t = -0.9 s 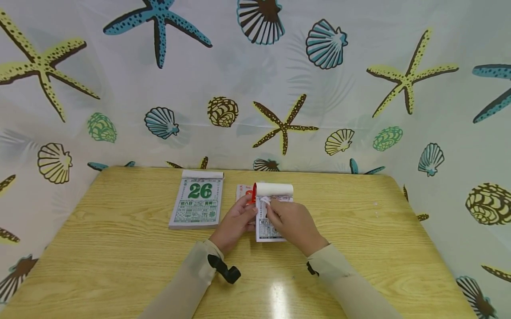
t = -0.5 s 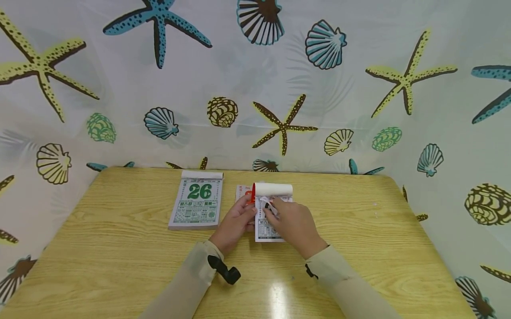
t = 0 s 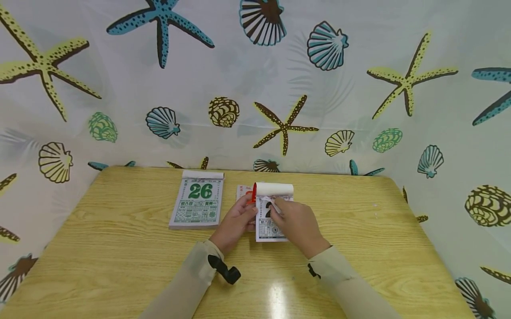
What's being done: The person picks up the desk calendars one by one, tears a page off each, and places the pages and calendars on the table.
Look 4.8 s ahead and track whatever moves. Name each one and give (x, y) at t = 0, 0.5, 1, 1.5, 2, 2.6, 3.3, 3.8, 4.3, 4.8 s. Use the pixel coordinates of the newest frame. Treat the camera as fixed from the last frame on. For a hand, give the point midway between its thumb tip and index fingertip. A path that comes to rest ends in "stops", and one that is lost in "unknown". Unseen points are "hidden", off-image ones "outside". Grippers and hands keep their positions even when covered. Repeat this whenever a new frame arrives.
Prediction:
small calendar page with red 25: (272, 204) (274, 204) (281, 202) (279, 208) (279, 210) (280, 211) (283, 217) (279, 222) (286, 225) (287, 226)
right hand: (259, 204) (261, 206) (269, 201) (266, 209) (266, 210) (268, 212) (272, 216) (273, 212) (278, 202) (277, 201)

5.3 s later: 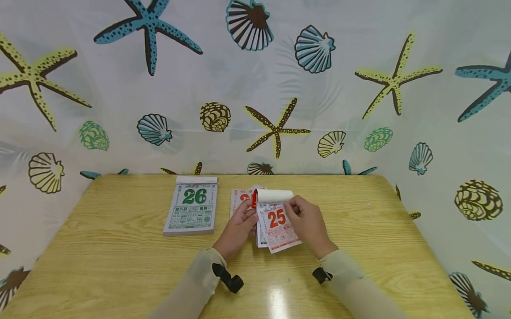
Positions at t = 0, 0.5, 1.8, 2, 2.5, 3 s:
small tear-off calendar with red binding: (273, 218) (272, 215) (305, 211) stops
small calendar page with red 25: (280, 227) (286, 230) (339, 216) stops
left hand: (246, 201) (244, 200) (274, 194) (274, 194) (273, 198) (287, 222)
right hand: (269, 204) (274, 205) (324, 201) (322, 202) (318, 209) (312, 210)

